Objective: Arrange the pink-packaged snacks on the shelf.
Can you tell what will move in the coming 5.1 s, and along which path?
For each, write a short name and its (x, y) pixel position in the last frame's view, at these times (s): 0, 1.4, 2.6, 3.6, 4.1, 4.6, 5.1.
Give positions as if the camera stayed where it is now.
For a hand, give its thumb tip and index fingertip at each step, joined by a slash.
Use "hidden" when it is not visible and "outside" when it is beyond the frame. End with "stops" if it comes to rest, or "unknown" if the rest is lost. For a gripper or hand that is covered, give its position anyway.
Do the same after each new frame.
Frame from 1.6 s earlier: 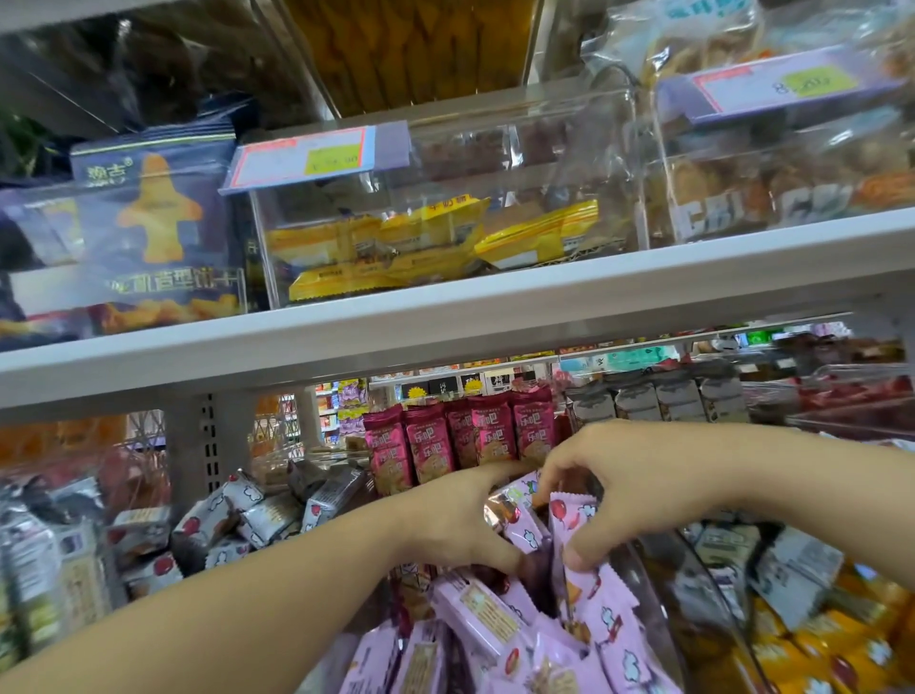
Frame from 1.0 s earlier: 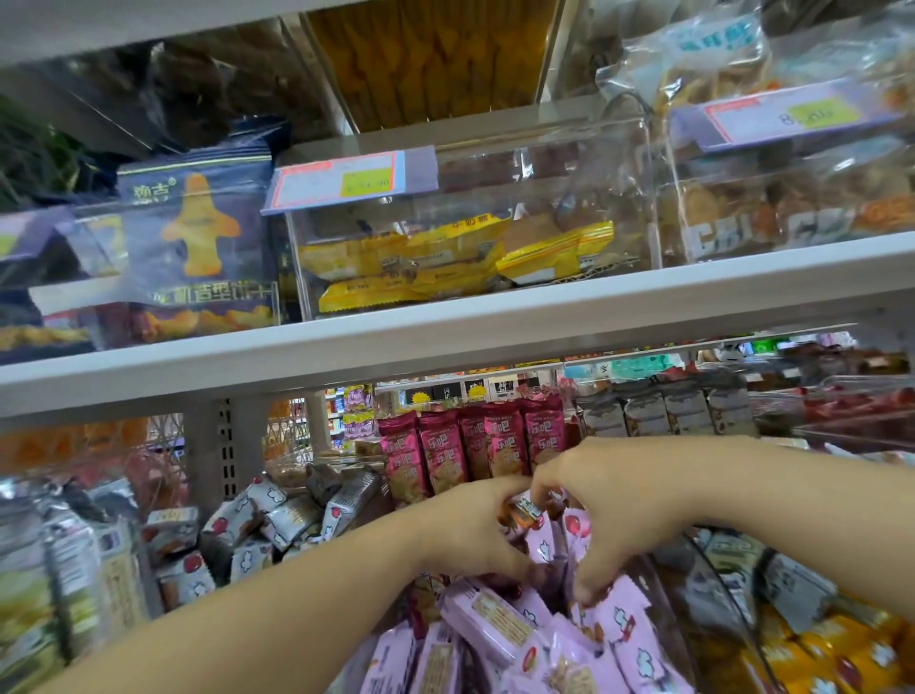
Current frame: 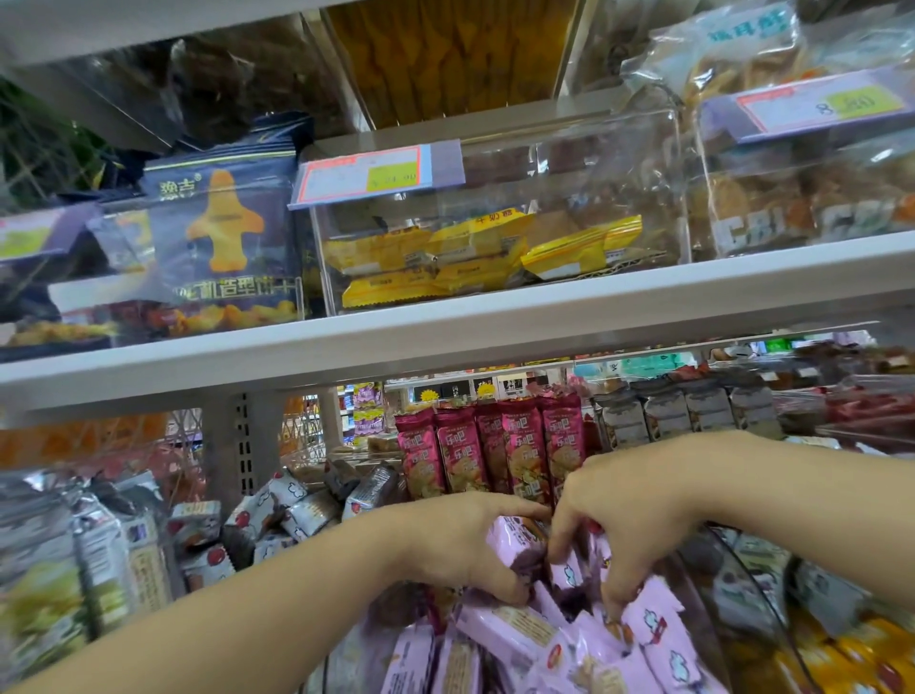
bunch of light pink snack packets: (548, 552) hidden hidden outside outside outside hidden
left hand: (535, 584)/(558, 493) (528, 457)/(545, 381) unknown
right hand: (593, 611)/(538, 558) (588, 485)/(537, 447) unknown

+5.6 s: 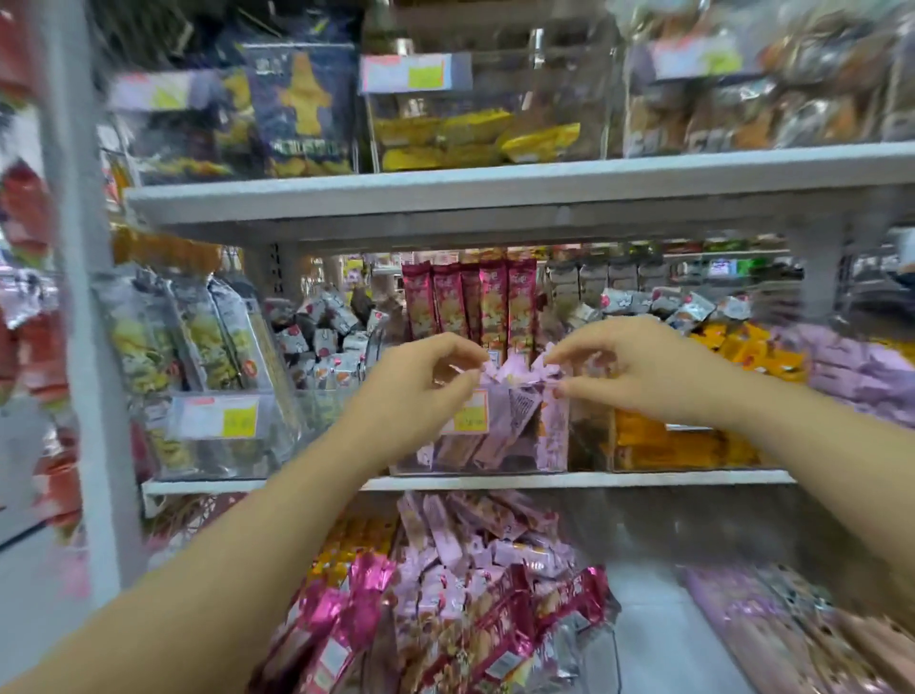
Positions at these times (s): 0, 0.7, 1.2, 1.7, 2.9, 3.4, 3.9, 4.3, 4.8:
small handful of light pink snack packets: (497, 415) (497, 415) (509, 393) (481, 380) (403, 372) (417, 576) (451, 554) (457, 552) (452, 559)
handful of light pink snack packets: (549, 415) (549, 415) (548, 390) (552, 402) (548, 371) (540, 559) (530, 542) (519, 549) (500, 556)
left hand: (479, 367)/(494, 362) (526, 388)/(533, 364) (528, 386)/(536, 376) (497, 369)/(516, 366) (441, 413)/(463, 381) (440, 593)/(452, 566) (466, 589)/(475, 551) (464, 572)/(464, 537) (470, 577)/(459, 538)
right hand: (554, 381)/(533, 360) (536, 374)/(513, 350) (529, 378)/(521, 366) (529, 568)/(523, 573) (535, 430)/(514, 375) (540, 599)/(539, 559) (518, 556)/(528, 530) (533, 550)/(530, 531) (520, 540)/(501, 520)

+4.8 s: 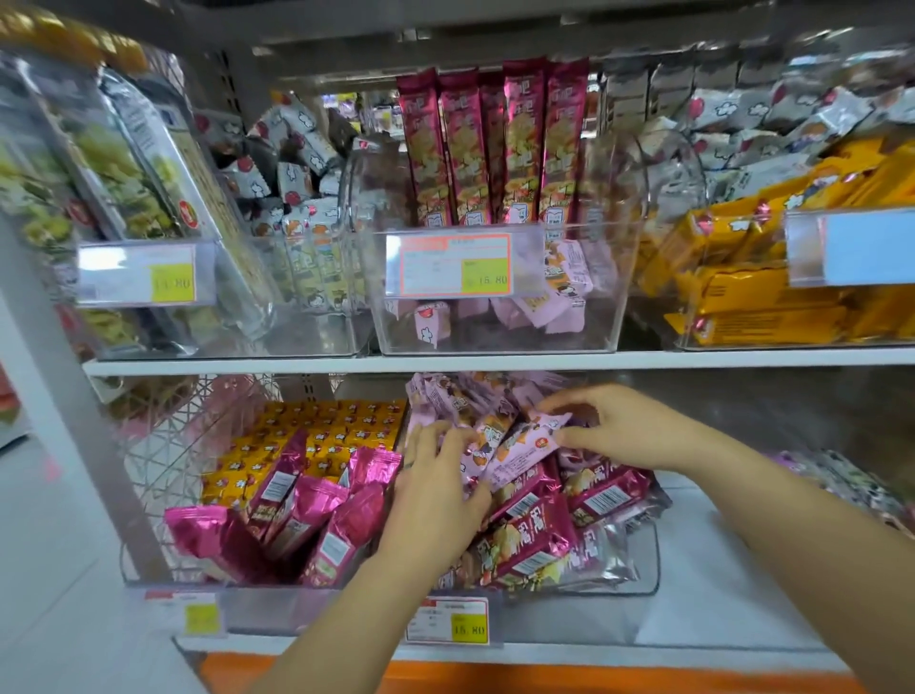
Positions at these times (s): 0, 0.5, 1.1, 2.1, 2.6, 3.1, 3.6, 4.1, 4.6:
small handful of light pink snack packets: (469, 451) (433, 478) (433, 478) hidden hidden hidden hidden hidden hidden
bundle of light pink snack bars: hidden (512, 260) (512, 260) (462, 257) (453, 206) (461, 161) outside (477, 470) (456, 468)
left hand: (489, 469)/(477, 427) (484, 398)/(505, 390) (364, 170)/(381, 166) (370, 168)/(383, 164) (391, 172)/(404, 164) (462, 187)/(464, 123) outside (463, 431)/(473, 369) (443, 453)/(435, 415)
right hand: (550, 430)/(527, 407) (561, 434)/(533, 404) (476, 189)/(453, 166) (497, 270)/(462, 242) (464, 231)/(431, 175) (463, 207)/(437, 120) (438, 119)/outside (460, 555)/(447, 394) (454, 500)/(458, 406)

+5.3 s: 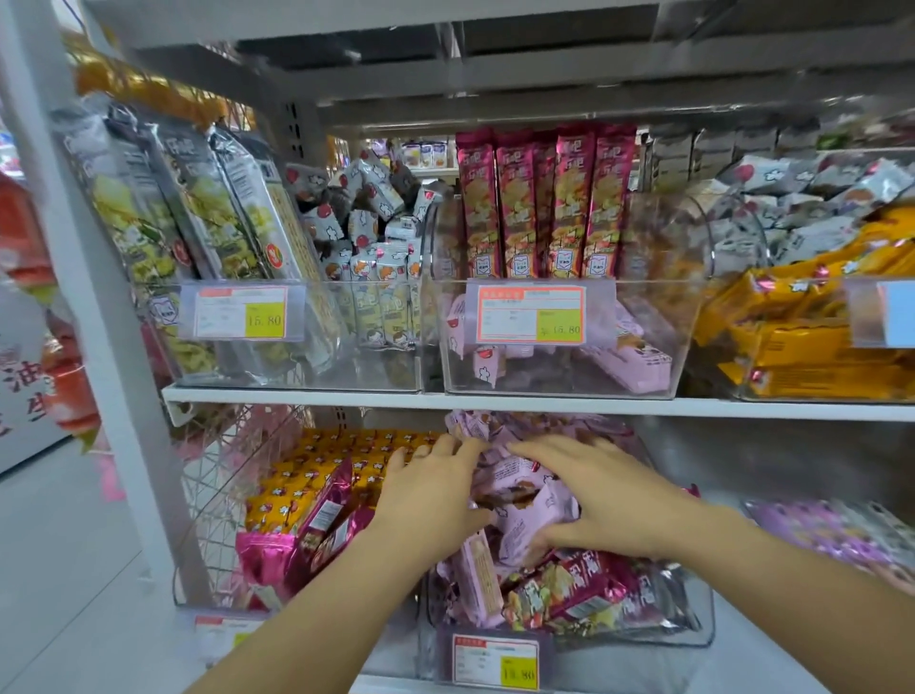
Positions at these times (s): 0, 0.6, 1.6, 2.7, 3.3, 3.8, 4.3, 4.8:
bundle of light pink snack bars: (515, 508) (516, 534) (518, 543) (588, 593) stops
bunch of light pink cartoon snack bars: (629, 355) (629, 355) (629, 355) (629, 355) (629, 355) (610, 349) (603, 346) (603, 337)
left hand: (494, 504)/(484, 431) (483, 502)/(495, 501) (482, 539)/(491, 484) (545, 326)/(555, 319) (594, 271)/(595, 262) (588, 340)/(597, 295) (591, 320)/(566, 278) (596, 314)/(596, 320)
right hand: (524, 536)/(499, 433) (539, 554)/(523, 511) (552, 490)/(511, 477) (640, 361)/(601, 345) (696, 217)/(653, 205) (685, 232)/(664, 217) (689, 236)/(666, 227) (686, 230)/(671, 222)

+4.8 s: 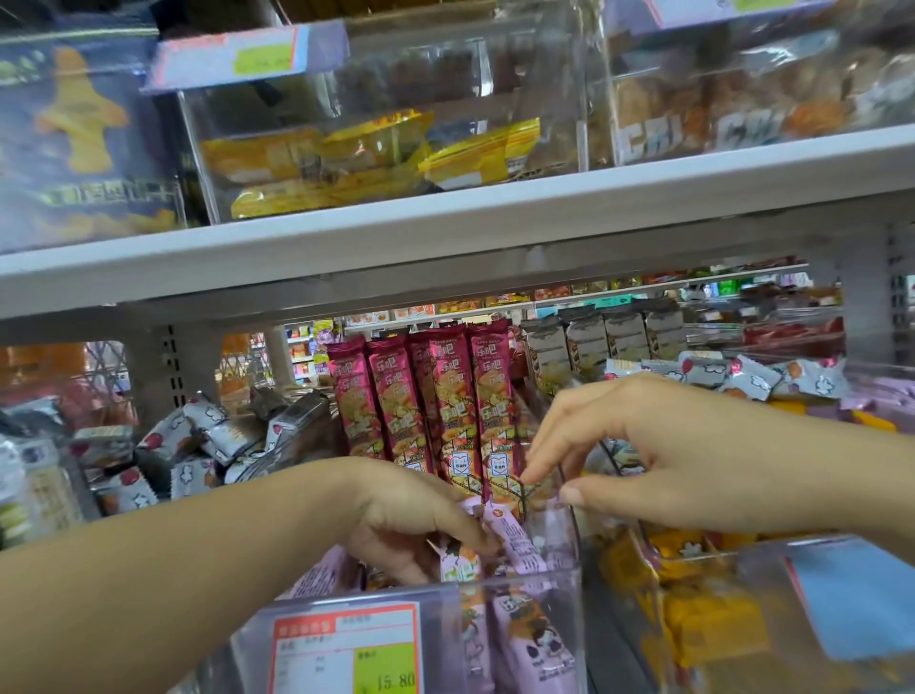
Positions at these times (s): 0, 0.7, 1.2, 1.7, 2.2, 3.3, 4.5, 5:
bunch of light pink cartoon snack bars: (503, 587) (503, 590) (516, 577) (515, 576) (515, 561) (202, 588) outside outside
left hand: (489, 557)/(497, 554) (484, 558)/(532, 519) (506, 529)/(510, 501) (530, 539)/(540, 514) (533, 542)/(541, 469) (297, 587)/(134, 304) outside outside
right hand: (538, 496)/(514, 495) (535, 503)/(511, 506) (535, 500)/(523, 526) (546, 485)/(512, 484) (544, 491)/(506, 494) (264, 670)/(276, 387) outside outside

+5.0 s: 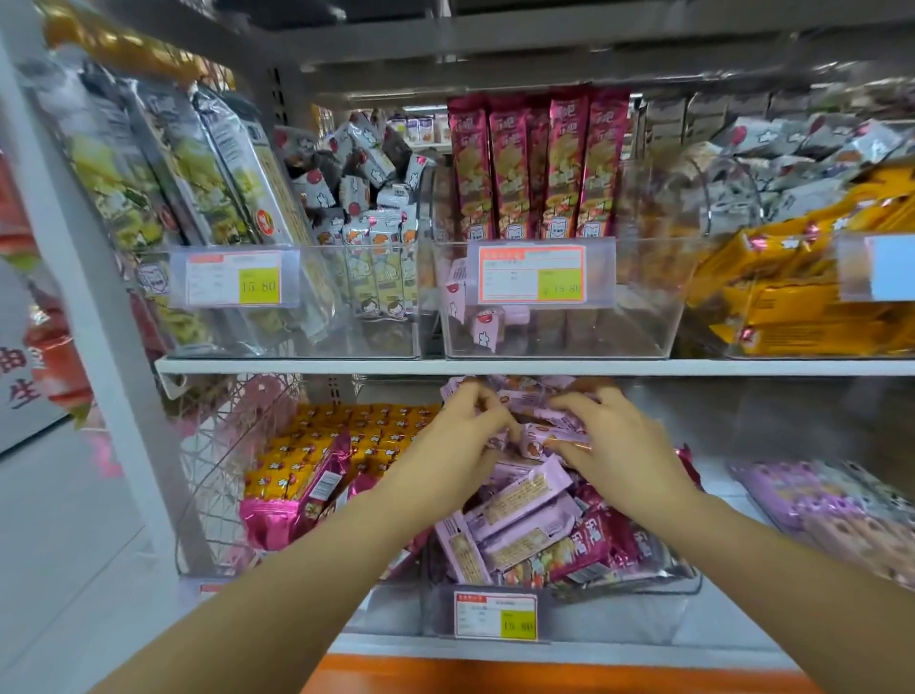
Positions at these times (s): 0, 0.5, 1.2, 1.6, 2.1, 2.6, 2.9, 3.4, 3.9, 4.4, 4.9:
few light pink snack bars: (472, 308) (472, 308) (472, 308) (472, 308) (472, 310) (467, 279) (464, 288) (467, 252) (486, 97) (604, 123) (637, 420)
left hand: (494, 443)/(517, 432) (487, 410)/(499, 401) (430, 181)/(450, 177) (443, 168)/(458, 177) (442, 166)/(461, 178) (440, 164)/(459, 177) (439, 165)/(458, 177) (438, 163)/(458, 172) (469, 85)/outside (561, 110)/outside (609, 472)/(610, 397)
right hand: (543, 431)/(542, 389) (566, 420)/(545, 403) (480, 216)/(470, 184) (459, 262)/(466, 232) (457, 273)/(446, 277) (448, 257)/(441, 255) (445, 279)/(449, 274) (451, 253)/(445, 230) (450, 110)/(469, 23) (540, 143)/outside (599, 449)/(642, 340)

